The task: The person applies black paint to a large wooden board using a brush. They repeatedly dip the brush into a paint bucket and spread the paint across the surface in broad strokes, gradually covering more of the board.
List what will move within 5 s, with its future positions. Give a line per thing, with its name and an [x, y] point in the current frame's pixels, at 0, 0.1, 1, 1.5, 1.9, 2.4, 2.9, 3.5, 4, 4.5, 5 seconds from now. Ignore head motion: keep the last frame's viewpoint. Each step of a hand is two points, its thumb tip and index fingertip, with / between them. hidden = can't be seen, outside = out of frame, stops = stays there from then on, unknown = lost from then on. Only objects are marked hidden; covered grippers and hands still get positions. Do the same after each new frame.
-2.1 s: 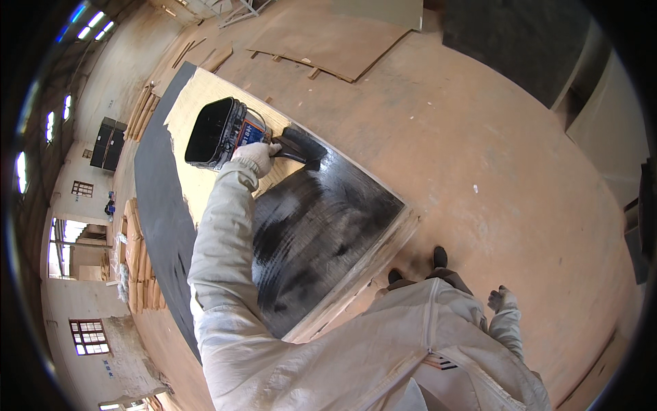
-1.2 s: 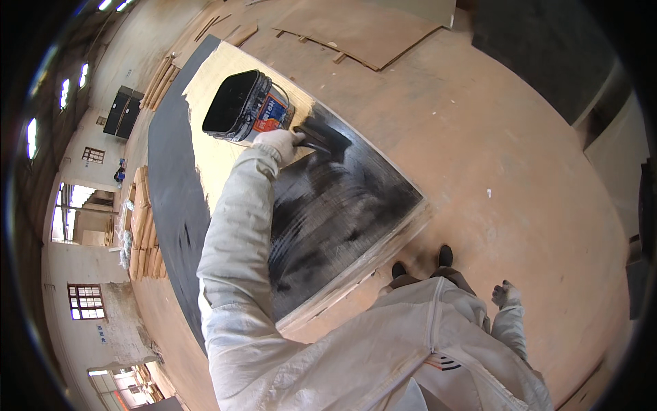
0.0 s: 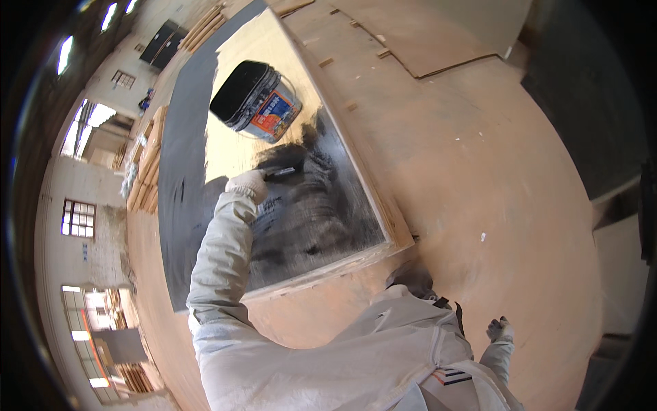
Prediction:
wide black paint scraper (brush): [282, 162] [263, 166] [236, 178] [219, 192] [225, 187] [214, 195] hidden hidden [216, 188] [232, 195] [234, 190]
left hand: [252, 185]/[256, 179] [243, 185]/[247, 178] [223, 197]/[225, 191] [213, 205]/[215, 200] [216, 203]/[219, 196] [203, 198]/[202, 203] unknown
right hand: [500, 318]/[502, 313] [511, 300]/[511, 293] [517, 156]/[518, 155] [474, 99]/[474, 100] [445, 79]/[445, 82] [441, 68]/[441, 71] [432, 68]/[431, 71] [438, 70]/[438, 74] [444, 72]/[443, 74] [450, 81]/[449, 85] [433, 75]/[430, 74]

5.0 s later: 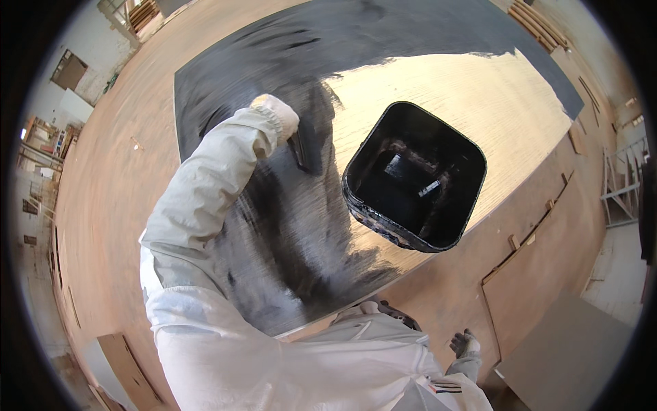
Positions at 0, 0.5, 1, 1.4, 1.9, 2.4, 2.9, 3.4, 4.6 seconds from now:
black paint bucket: [414, 177] [414, 177] [414, 177] [414, 177] [414, 177] [420, 190] [452, 140] [527, 87] [557, 86]
wide black paint scraper (brush): [304, 145] [303, 199] [350, 288] [422, 280] [510, 247] [546, 228] [559, 203] [581, 162] [569, 74]
left hand: [288, 137]/[284, 131] [266, 207]/[284, 192] [340, 317]/[330, 299] [423, 315]/[394, 300] [455, 275]/[439, 262] [364, 241]/[375, 224] [415, 179]/[406, 166] [516, 94]/[506, 94] [544, 86]/[540, 89]
right hand: [464, 334]/[467, 330] [474, 304]/[472, 303] [467, 280]/[461, 271] [449, 318]/[435, 307] [504, 270]/[496, 268] [539, 242]/[535, 240] [553, 214]/[548, 209] [576, 178]/[573, 173] [580, 82]/[576, 77]

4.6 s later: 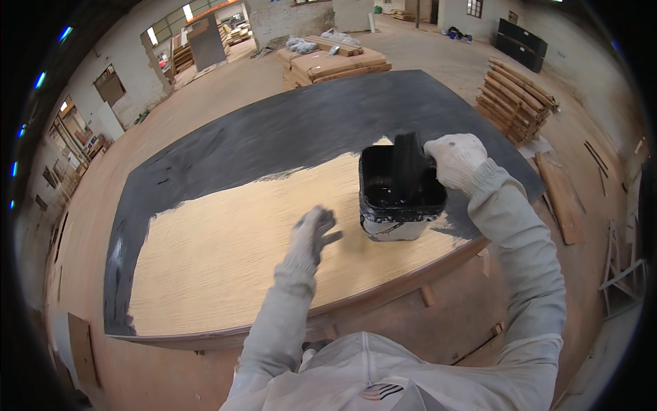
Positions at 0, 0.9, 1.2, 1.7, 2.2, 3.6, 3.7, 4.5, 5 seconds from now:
wide black paint scraper (brush): [410, 162] [403, 170] [417, 176] [427, 120] [248, 218] [229, 205] [234, 201] [179, 259] [192, 262]
left hand: [319, 211]/[327, 214] [224, 317]/[217, 312] [229, 314]/[222, 310] [234, 322]/[225, 313] [170, 323]/[163, 318] [168, 331]/[164, 325] [168, 331]/[164, 324] [180, 348]/[174, 337] [176, 329]/[174, 325]
right hand: [446, 169]/[440, 160] [431, 165]/[420, 164] [443, 173]/[428, 164] [466, 123]/[448, 109] [264, 225]/[266, 208] [235, 210]/[241, 211] [239, 206]/[245, 207] [183, 269]/[189, 265] [197, 273]/[206, 273]

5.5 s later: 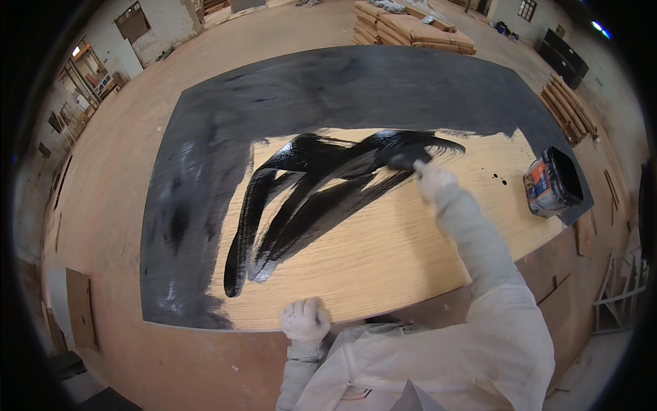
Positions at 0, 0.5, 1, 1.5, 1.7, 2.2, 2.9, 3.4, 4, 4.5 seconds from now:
wide black paint scraper (brush): [407, 158] [420, 177] [340, 154] [373, 142] [336, 140] [277, 153] [264, 158] [253, 204] [326, 196] [354, 180]
left hand: [318, 310]/[316, 302] [321, 309]/[318, 299] [321, 307]/[319, 301] [324, 306]/[321, 303] [327, 304]/[324, 302] [329, 304]/[325, 300] [331, 302]/[326, 297] [330, 303]/[325, 299] [332, 301]/[327, 299] [335, 300]/[329, 299]
right hand: [424, 169]/[423, 166] [445, 186]/[443, 178] [366, 163]/[359, 153] [387, 148]/[387, 144] [356, 139]/[354, 136] [306, 151]/[295, 143] [291, 148]/[276, 145] [282, 195]/[267, 186] [351, 194]/[338, 185] [382, 186]/[370, 173]

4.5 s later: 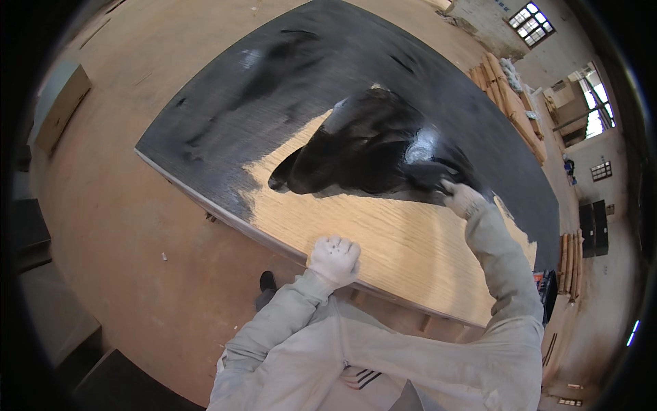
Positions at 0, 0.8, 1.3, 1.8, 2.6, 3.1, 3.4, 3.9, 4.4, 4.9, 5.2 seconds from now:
wide black paint scraper (brush): [428, 177] [306, 153] [317, 159] [310, 169] [296, 219] [317, 228] [296, 228] [330, 237] [355, 251] [346, 219] [370, 228]
left hand: [355, 259]/[354, 255] [284, 294]/[286, 285] [253, 353]/[254, 355] [254, 332]/[256, 331] [315, 377]/[317, 376] [313, 370]/[315, 369] [301, 371]/[302, 369] [316, 376]/[317, 374] [312, 378]/[315, 378] [313, 380]/[315, 379] [306, 383]/[307, 382]
right hand: [447, 198]/[442, 182] [356, 160]/[337, 143] [354, 170]/[336, 154] [328, 155]/[325, 148] [300, 195]/[297, 176] [324, 206]/[318, 191] [307, 209]/[304, 190] [354, 220]/[346, 210] [381, 229]/[370, 226] [376, 201]/[358, 196] [379, 211]/[370, 191]

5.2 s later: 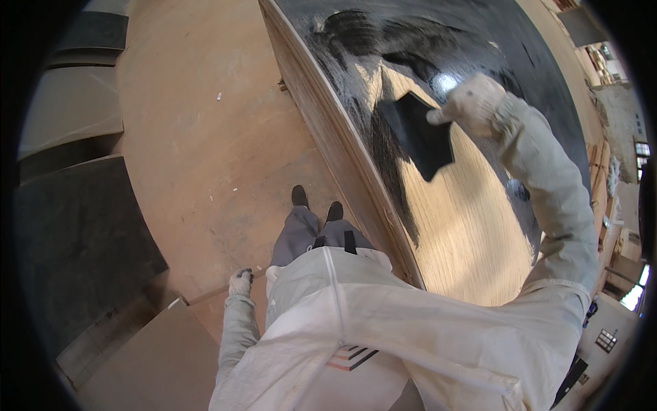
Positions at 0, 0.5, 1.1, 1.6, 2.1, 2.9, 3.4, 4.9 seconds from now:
wide black paint scraper (brush): [419, 134] [411, 126] [422, 115] [425, 100] [404, 79] [456, 127] [468, 180] [462, 153]
left hand: [249, 269]/[251, 270] [258, 277]/[261, 277] [249, 260]/[251, 260] [251, 273]/[254, 272] [256, 275]/[259, 275] [241, 267]/[243, 268] [244, 235]/[246, 234] [235, 142]/[237, 146]
right hand: [438, 118]/[441, 101] [429, 109]/[432, 99] [445, 114]/[452, 107] [441, 92]/[449, 86] [415, 68]/[426, 55] [459, 113]/[474, 105] [481, 175]/[494, 175] [461, 175]/[473, 179]

